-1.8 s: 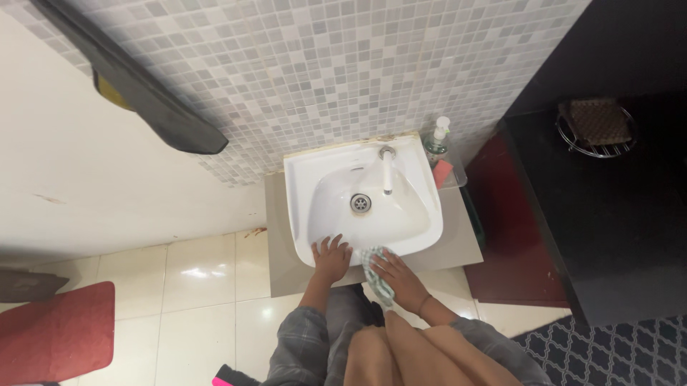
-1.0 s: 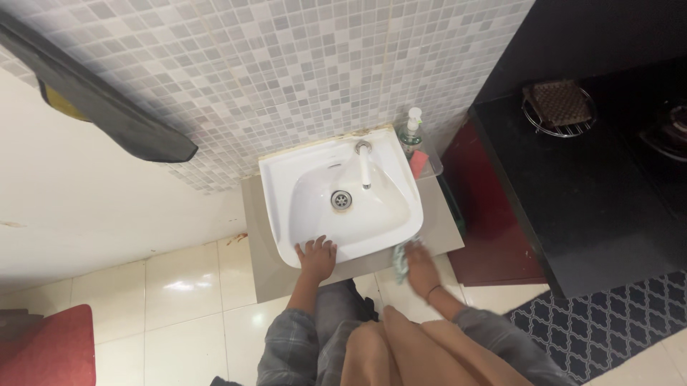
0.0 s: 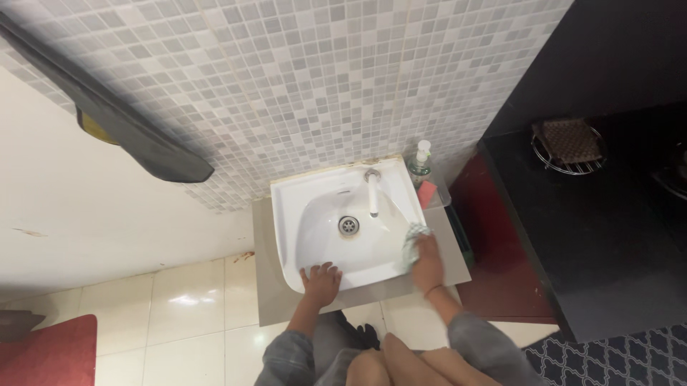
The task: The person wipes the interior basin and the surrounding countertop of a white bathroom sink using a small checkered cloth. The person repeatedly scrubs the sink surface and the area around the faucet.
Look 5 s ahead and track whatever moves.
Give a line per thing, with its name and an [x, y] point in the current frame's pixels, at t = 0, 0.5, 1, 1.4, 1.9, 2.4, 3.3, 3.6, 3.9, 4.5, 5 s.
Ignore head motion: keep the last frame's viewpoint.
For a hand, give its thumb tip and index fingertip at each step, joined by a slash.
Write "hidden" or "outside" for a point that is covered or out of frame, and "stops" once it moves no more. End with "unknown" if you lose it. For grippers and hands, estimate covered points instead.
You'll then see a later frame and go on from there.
green and white checkered cloth: [412, 246] [404, 248] [357, 283] [393, 266] [405, 249] [353, 278] [384, 248] [385, 249] [385, 249] [393, 228] [396, 219]
left hand: [340, 274]/[336, 270] [340, 273]/[337, 268] [340, 278]/[329, 254] [343, 276]/[331, 256] [341, 275]/[329, 256] [342, 275]/[330, 257] [475, 326]/[478, 337] [477, 335]/[477, 327] [472, 316]/[464, 312] [443, 359]/[440, 328] [457, 362]/[452, 338]
right hand: [423, 253]/[415, 238] [407, 255]/[402, 248] [372, 291]/[354, 275] [390, 281]/[383, 258] [410, 268]/[403, 245] [367, 289]/[354, 269] [385, 256]/[385, 252] [384, 258]/[387, 254] [386, 258]/[385, 254] [395, 225]/[387, 223] [397, 212]/[391, 212]

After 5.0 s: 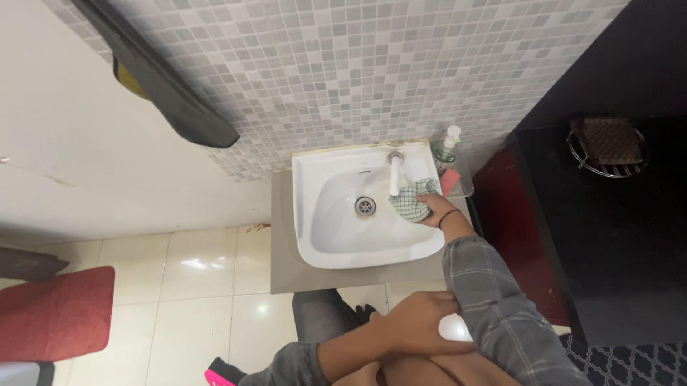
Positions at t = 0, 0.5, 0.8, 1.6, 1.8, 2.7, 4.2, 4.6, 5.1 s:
green and white checkered cloth: [413, 200] [417, 194] [412, 156] [395, 165] [402, 160] [382, 243] [397, 244] [350, 260] [369, 240]
left hand: [463, 346]/[460, 322] [475, 315]/[480, 315] [487, 343]/[472, 337] [496, 308]/[471, 310] [465, 305]/[455, 315] [357, 299]/[356, 294] [331, 248]/[322, 235] stops
right hand: [415, 194]/[409, 193] [418, 188]/[412, 185] [413, 151]/[412, 152] [397, 170]/[399, 168] [402, 157]/[401, 162] [394, 253]/[381, 237] [401, 255]/[398, 233] [358, 270]/[353, 247] [371, 243]/[372, 238]

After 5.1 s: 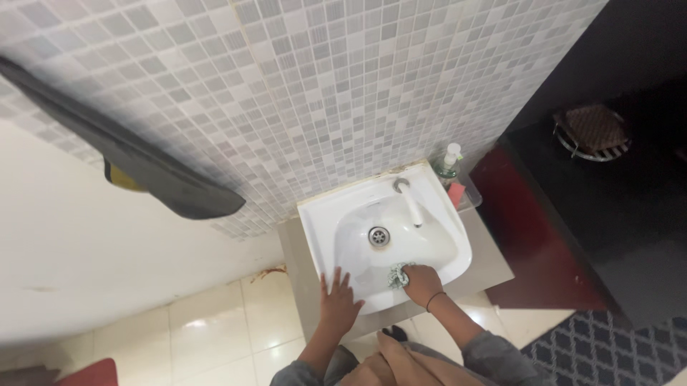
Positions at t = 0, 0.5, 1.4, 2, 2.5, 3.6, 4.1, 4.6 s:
green and white checkered cloth: [400, 274] [356, 286] [392, 272] [384, 274] [379, 274] [377, 303] [431, 271] [389, 289]
left hand: [362, 297]/[349, 283] [348, 291]/[340, 270] [351, 291]/[346, 279] [344, 298]/[343, 285] [347, 303]/[346, 290] [353, 301]/[353, 287] [355, 305]/[350, 287] [354, 310]/[345, 288]
right hand: [404, 277]/[403, 271] [362, 294]/[360, 282] [398, 278]/[398, 276] [389, 282]/[392, 276] [380, 281]/[386, 275] [384, 316]/[373, 290] [434, 277]/[434, 264] [394, 297]/[392, 277]

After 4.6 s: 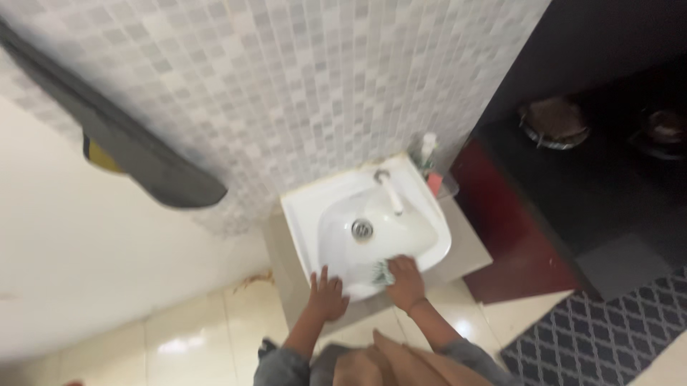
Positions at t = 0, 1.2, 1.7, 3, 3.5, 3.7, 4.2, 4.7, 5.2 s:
green and white checkered cloth: [384, 272] [380, 270] [435, 245] [369, 283] [359, 281] [375, 281] [386, 274] [431, 237] [360, 277]
right hand: [390, 280]/[387, 261] [385, 273]/[386, 269] [438, 256]/[435, 233] [376, 292]/[372, 270] [363, 294]/[363, 277] [381, 289]/[375, 273] [390, 285]/[388, 267] [438, 249]/[436, 229] [370, 283]/[364, 270]

